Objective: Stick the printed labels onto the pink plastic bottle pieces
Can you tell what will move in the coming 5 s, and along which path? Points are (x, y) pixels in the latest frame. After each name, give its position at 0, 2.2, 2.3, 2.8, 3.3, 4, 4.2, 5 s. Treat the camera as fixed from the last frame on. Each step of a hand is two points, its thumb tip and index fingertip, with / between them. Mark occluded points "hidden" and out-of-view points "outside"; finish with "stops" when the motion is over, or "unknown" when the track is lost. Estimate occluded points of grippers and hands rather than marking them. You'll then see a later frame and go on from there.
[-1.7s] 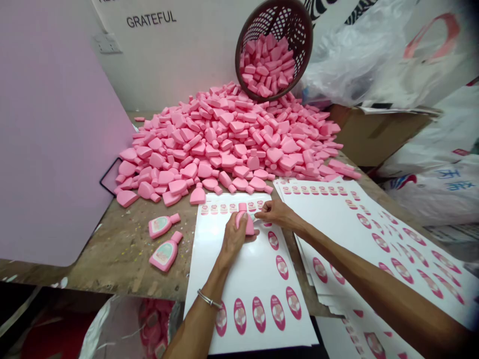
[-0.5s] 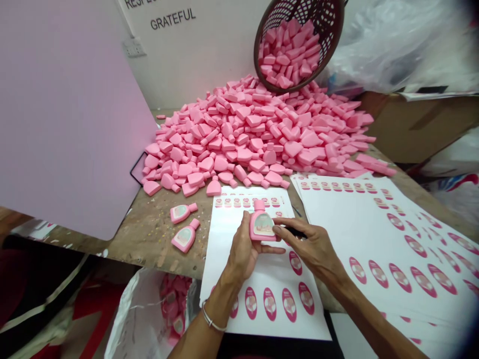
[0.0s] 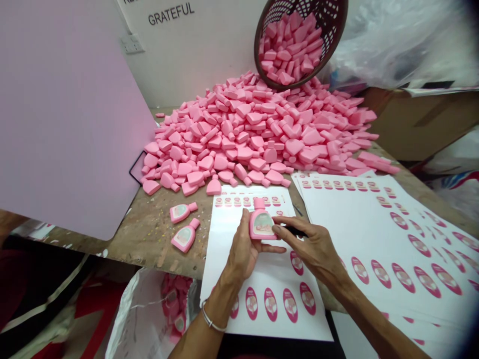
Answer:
pink plastic bottle: (262, 223) (190, 228) stops
pink plastic bottle: (214, 186) (229, 238) (233, 239) (244, 218) stops
black tweezers: (293, 230) (241, 233) (267, 229) (268, 211) (268, 212) (265, 209) (261, 205) (265, 214)
left hand: (248, 208)/(271, 214) (226, 231)/(231, 225) (233, 230)/(239, 230) (250, 210)/(248, 213) (247, 210)/(247, 212) stops
right hand: (275, 227)/(272, 220) (229, 252)/(236, 227) (253, 232)/(256, 223) (265, 210)/(266, 212) (263, 210)/(266, 213) (259, 208)/(265, 210) (258, 207)/(263, 208) (265, 214)/(265, 215)

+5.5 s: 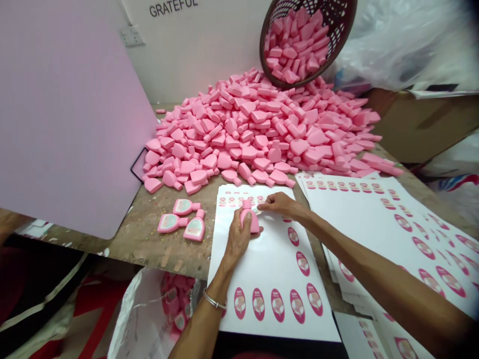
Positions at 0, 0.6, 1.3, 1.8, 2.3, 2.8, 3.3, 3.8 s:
pink plastic bottle: (249, 219) (247, 223) (251, 223) (249, 224) (248, 222) (260, 233) (268, 247) hidden
black tweezers: (276, 217) (284, 222) (281, 227) (279, 228) (275, 226) (280, 210) (286, 211) (300, 179)
pale green printed label: (257, 210) (257, 222) (253, 226) (251, 226) (250, 224) (261, 234) (270, 247) hidden
left hand: (253, 211)/(251, 211) (235, 212)/(254, 216) (237, 212)/(258, 215) (235, 211)/(257, 212) (258, 223)/(257, 215) (273, 239)/(271, 223) (273, 253)/(273, 238) unknown
right hand: (257, 208)/(273, 208) (267, 221)/(263, 216) (263, 225)/(260, 219) (262, 224)/(258, 219) (260, 225)/(258, 217) (266, 222)/(269, 198) (263, 219)/(266, 205) (294, 181)/(296, 181)

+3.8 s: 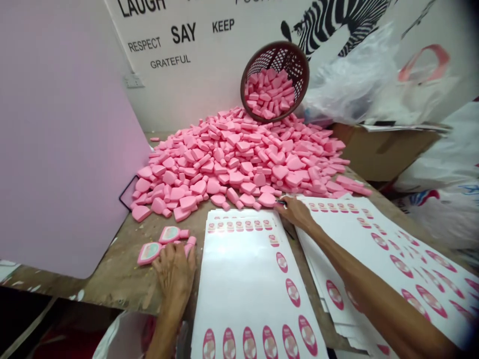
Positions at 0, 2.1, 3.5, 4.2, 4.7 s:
pink plastic bottle: (268, 200) (241, 289) (225, 271) (243, 304) (242, 303)
black tweezers: (282, 202) (438, 259) (271, 242) (275, 293) (277, 297)
right hand: (277, 205)/(279, 204) (406, 250)/(414, 251) (269, 239)/(271, 244) (271, 291)/(273, 299) (268, 298)/(273, 300)

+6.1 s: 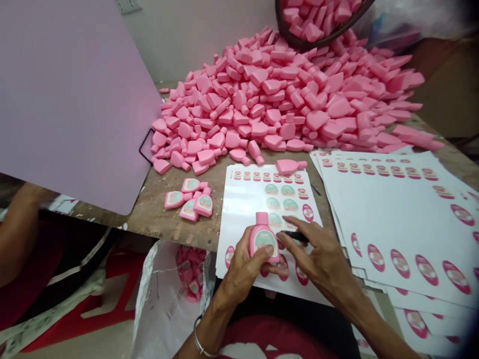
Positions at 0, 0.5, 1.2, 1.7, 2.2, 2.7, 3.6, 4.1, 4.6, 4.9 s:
pink plastic bottle: (263, 241) (227, 230) (199, 227) stops
pink plastic bottle: (288, 167) (288, 167) (269, 255) (282, 248) (284, 246) (282, 244) (278, 239) (280, 239) (261, 252) (160, 223)
black tweezers: (295, 235) (306, 180) (310, 217) (317, 239) (320, 238) (321, 248) (314, 241) (313, 238) (291, 214) (269, 166)
pale green printed label: (264, 242) (231, 231) hidden hidden hidden hidden hidden hidden hidden hidden
pale green printed label: (298, 241) (298, 241) (298, 241) (298, 241) (298, 241) (302, 244) (280, 241) (281, 241) (260, 255) hidden
left hand: (275, 245)/(274, 232) (229, 227)/(232, 226) (287, 241)/(290, 246) (303, 239)/(297, 236) (301, 239)/(296, 235) unknown
right hand: (285, 233)/(286, 216) (290, 187)/(293, 173) (306, 231)/(292, 214) (316, 237)/(314, 238) (316, 238)/(316, 239) (312, 244)/(318, 246) (293, 236)/(289, 231) (292, 234)/(289, 228) (270, 222)/(274, 205) (261, 168)/(267, 164)

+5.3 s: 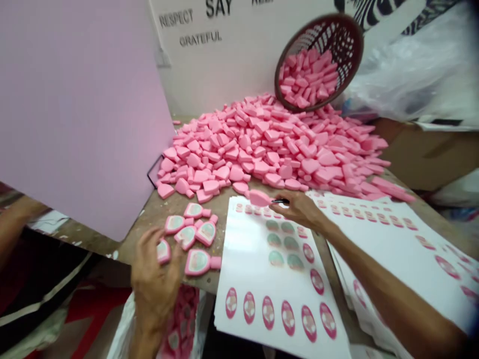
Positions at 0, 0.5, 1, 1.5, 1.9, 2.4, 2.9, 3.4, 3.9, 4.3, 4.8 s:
pink plastic bottle: (260, 198) (264, 275) (271, 266) (270, 265) (269, 265) (270, 263) (267, 263) (272, 267) (272, 267) (271, 265) (251, 276)
black tweezers: (281, 201) (308, 258) (296, 260) (297, 262) (297, 259) (296, 260) (318, 263) (305, 273) (304, 272) (301, 269) (300, 246)
pale green printed label: (276, 258) (276, 258) (276, 258) (276, 258) (276, 258) (280, 260) (292, 259) (273, 270) (273, 269) (272, 266) (251, 277)
left hand: (185, 248)/(175, 232) (279, 271)/(277, 277) (280, 257)/(277, 259) (278, 256)/(276, 257) (276, 256)/(275, 258) (275, 254)/(275, 257) (257, 249)/(271, 254) (256, 250)/(278, 256) (256, 250)/(276, 254) (280, 265)/(278, 255) (250, 269)/(250, 259)
right hand: (274, 208)/(276, 208) (300, 255)/(297, 258) (294, 258)/(295, 262) (294, 259)/(295, 265) (294, 258)/(295, 261) (289, 259)/(294, 261) (302, 257)/(299, 253) (288, 268)/(282, 261) (288, 267)/(281, 259) (288, 266)/(283, 259) (278, 250)/(285, 232)

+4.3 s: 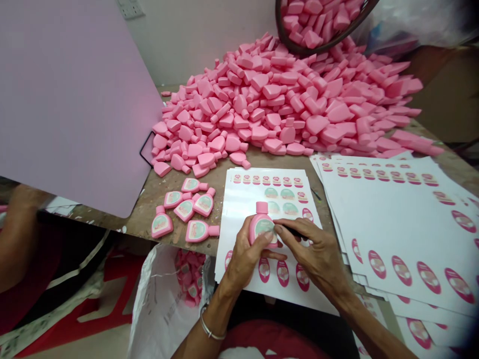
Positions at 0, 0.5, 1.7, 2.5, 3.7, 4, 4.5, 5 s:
pink plastic bottle: (263, 228) (242, 239) (172, 207) stops
pink plastic bottle: hidden hidden (273, 237) (289, 230) (287, 226) (285, 224) (283, 224) (281, 227)
black tweezers: (293, 230) (294, 209) (329, 217) (315, 227) (311, 224) (319, 227) (334, 227) (314, 233)
pale green printed label: (264, 229) (239, 240) hidden hidden hidden hidden hidden hidden
pale green printed label: (294, 224) (294, 224) (294, 224) (294, 224) (294, 224) (296, 223) (300, 222) (282, 229)
left hand: (270, 228)/(270, 219) (239, 233)/(242, 224) (287, 229)/(284, 233) (298, 220)/(294, 223) (294, 215)/(293, 219) (292, 214)/(292, 216) (272, 209)/(291, 218) (264, 210)/(290, 216)
right hand: (279, 228)/(276, 222) (272, 214)/(280, 197) (317, 213)/(315, 217) (310, 221)/(311, 227) (305, 222)/(309, 223) (305, 224)/(312, 226) (314, 219)/(310, 212) (293, 227)/(290, 221)

